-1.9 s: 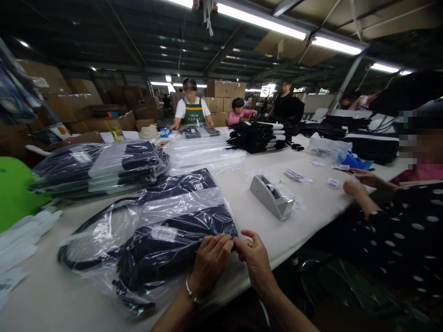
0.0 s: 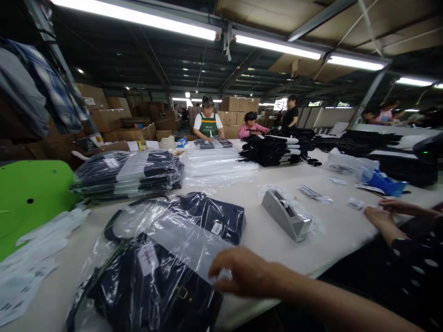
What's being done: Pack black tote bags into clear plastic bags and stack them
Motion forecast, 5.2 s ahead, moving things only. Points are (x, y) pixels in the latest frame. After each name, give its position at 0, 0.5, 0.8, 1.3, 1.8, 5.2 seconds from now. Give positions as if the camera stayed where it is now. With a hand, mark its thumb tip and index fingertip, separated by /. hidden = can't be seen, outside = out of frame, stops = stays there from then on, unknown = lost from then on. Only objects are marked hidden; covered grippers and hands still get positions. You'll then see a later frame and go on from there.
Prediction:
black tote bag in clear plastic: (170, 258) (158, 276) (201, 264) (208, 224) (202, 215) hidden
right hand: (218, 283)/(217, 282) (233, 273)/(226, 266) (282, 302)/(266, 300) (209, 251)/(211, 264) (210, 262)/(203, 256) (296, 208)/(294, 206)

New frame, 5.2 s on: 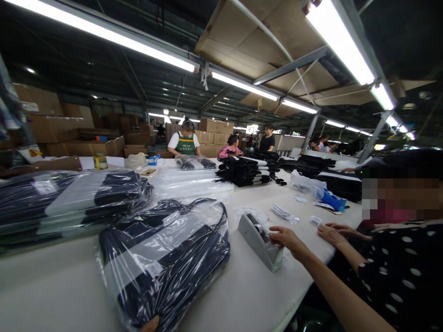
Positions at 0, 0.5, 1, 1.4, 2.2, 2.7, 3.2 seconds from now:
piece of clear tape: hidden (283, 257) (287, 274) (192, 324) (190, 329) hidden hidden
right hand: (269, 234)/(268, 230) (285, 254)/(287, 256) (284, 269)/(289, 274) (191, 319)/(203, 310) (193, 331)/(208, 326) outside/(194, 304) outside

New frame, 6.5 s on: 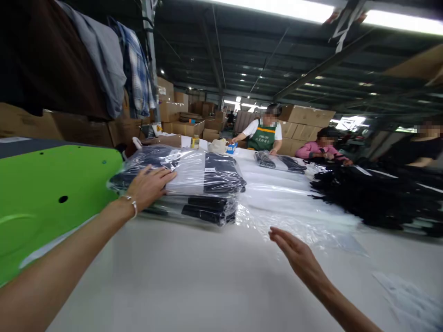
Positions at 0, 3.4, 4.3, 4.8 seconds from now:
black tote bag in clear plastic: (183, 172) (179, 163) stops
black tote bag with white band: hidden (438, 183) (429, 177) outside
left hand: (167, 185)/(176, 172) (346, 329)/(362, 309) unknown
right hand: (274, 235)/(270, 228) outside (427, 175)/(431, 174) outside

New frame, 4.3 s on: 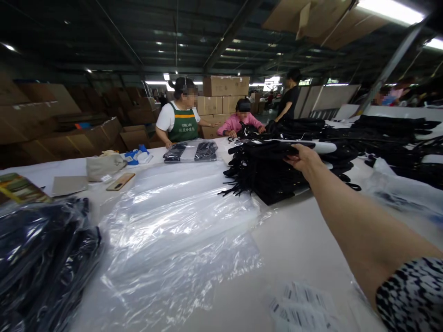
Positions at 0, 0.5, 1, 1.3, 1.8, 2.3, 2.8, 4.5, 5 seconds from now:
black tote bag with white band: (291, 150) (332, 113) hidden hidden hidden hidden hidden hidden hidden
right hand: (291, 146)/(293, 144) outside unknown

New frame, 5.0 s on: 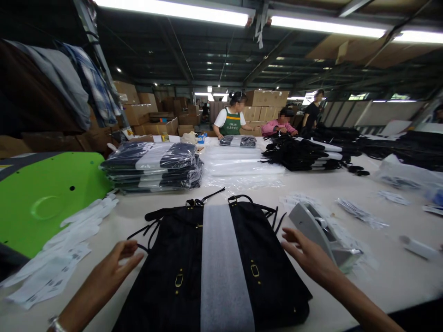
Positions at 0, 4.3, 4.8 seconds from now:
black tote bag with white band: (221, 266) (267, 239) (257, 227)
left hand: (147, 250)/(140, 245) (298, 195)/(288, 195) unknown
right hand: (278, 241)/(277, 230) (372, 298)/(355, 283) outside

